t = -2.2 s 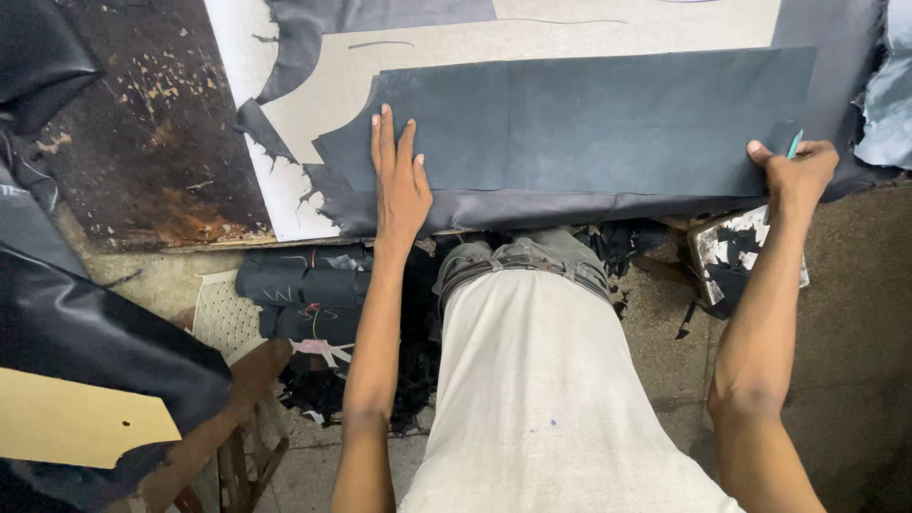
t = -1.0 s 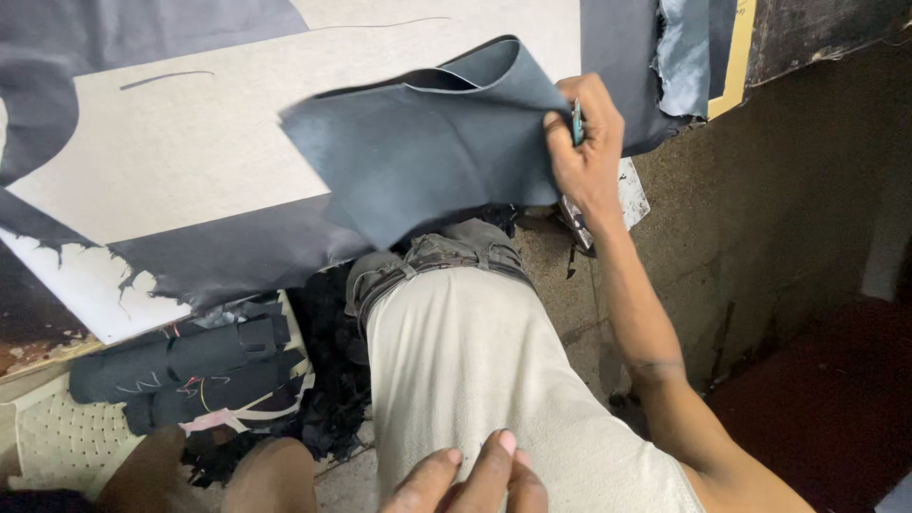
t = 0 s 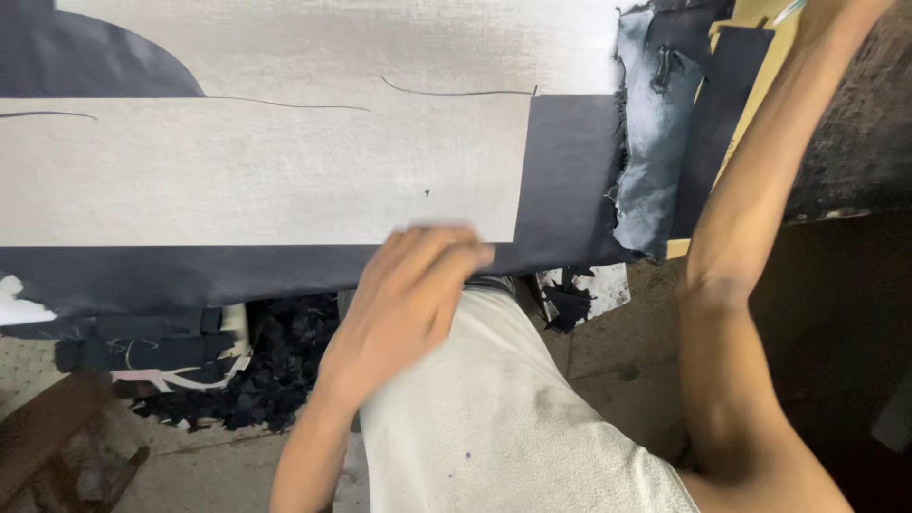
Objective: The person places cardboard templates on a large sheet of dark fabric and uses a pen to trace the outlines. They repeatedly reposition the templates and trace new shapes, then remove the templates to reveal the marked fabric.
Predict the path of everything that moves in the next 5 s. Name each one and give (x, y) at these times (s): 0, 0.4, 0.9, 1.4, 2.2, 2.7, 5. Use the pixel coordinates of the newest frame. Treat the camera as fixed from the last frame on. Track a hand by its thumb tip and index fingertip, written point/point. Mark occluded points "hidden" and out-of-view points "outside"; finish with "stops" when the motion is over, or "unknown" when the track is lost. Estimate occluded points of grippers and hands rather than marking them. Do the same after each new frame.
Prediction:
large dark leather sheet: (570, 178) (570, 178) (675, 329) (449, 159) (226, 138) (281, 176) (207, 166)
teal pen-like cutter: (788, 11) (584, 323) (517, 352) (478, 232) (575, 191) (616, 207) (387, 98)
left hand: (460, 269)/(479, 258) (550, 115)/(528, 79) (653, 333)/(642, 330) outside (116, 349)/(129, 355) (88, 243)/(40, 204) outside
right hand: outside (582, 288)/(589, 284) (500, 335)/(503, 331) (444, 225)/(467, 194) (557, 196)/(570, 192) (596, 202)/(615, 211) (368, 21)/(349, 33)

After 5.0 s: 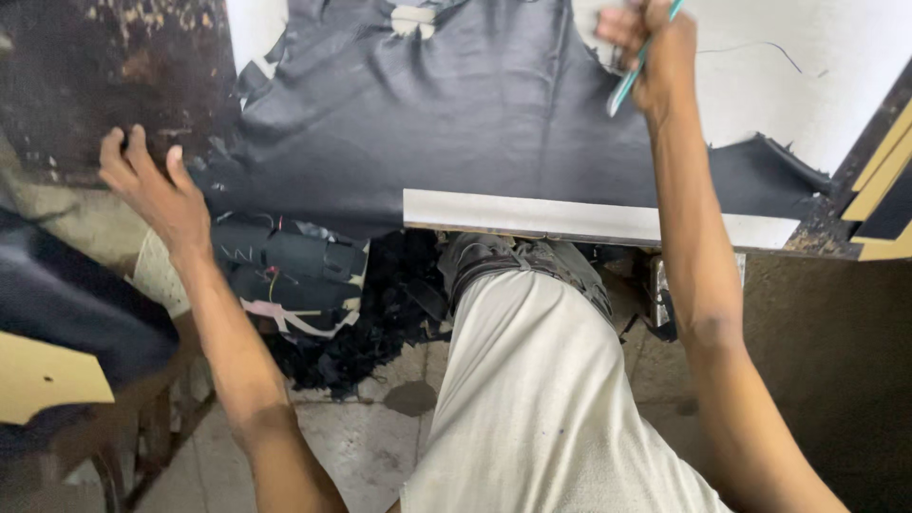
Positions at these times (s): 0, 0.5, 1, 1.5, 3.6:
teal pen-like cutter: (637, 64) (656, 87) (676, 110) (695, 133) (734, 190)
long yellow cardboard template: hidden hidden (777, 60) (484, 151) (502, 184)
left hand: (170, 146)/(136, 129) (390, 167)/(359, 133) (392, 167)/(352, 134) (352, 178)/(340, 150) (544, 230)/(549, 195)

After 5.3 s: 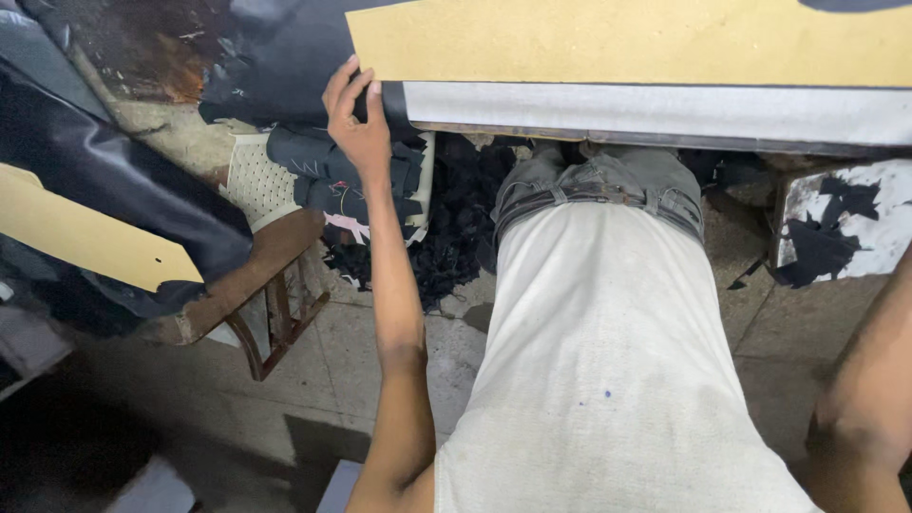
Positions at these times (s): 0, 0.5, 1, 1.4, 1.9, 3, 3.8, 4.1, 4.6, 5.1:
teal pen-like cutter: hidden hidden hidden outside outside (882, 396) outside outside outside hidden
long yellow cardboard template: (641, 40) (623, 38) (634, 42) (662, 44) (662, 41) (636, 88) (661, 32) (593, 44) (563, 17) outside
left hand: (375, 86)/(371, 72) (383, 85)/(382, 76) (370, 86)/(368, 77) (357, 83)/(354, 72) (351, 89)/(350, 77) (433, 77)/(324, 44) (440, 78)/(334, 44) (449, 79)/(348, 41) (551, 39)/(409, 23) (591, 22)/outside

